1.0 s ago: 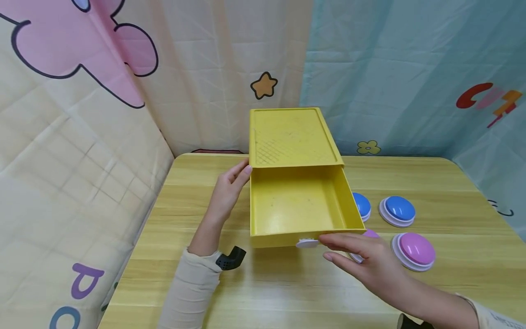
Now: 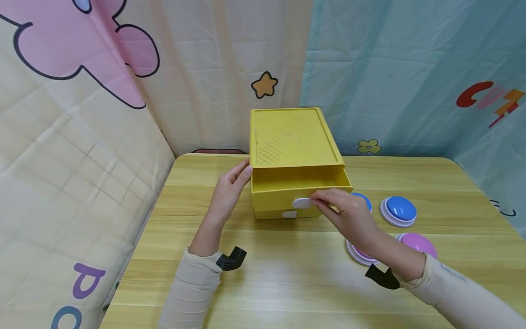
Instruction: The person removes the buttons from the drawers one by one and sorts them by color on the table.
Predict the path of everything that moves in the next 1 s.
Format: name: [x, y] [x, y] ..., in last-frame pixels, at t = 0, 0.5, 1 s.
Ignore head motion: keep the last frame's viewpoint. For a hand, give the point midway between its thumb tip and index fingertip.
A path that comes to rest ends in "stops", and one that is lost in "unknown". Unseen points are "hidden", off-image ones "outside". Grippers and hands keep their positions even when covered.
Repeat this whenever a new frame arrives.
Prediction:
yellow plastic drawer with white handle: [300, 188] [296, 179] [295, 177]
right hand: [309, 203] [305, 182] [305, 180]

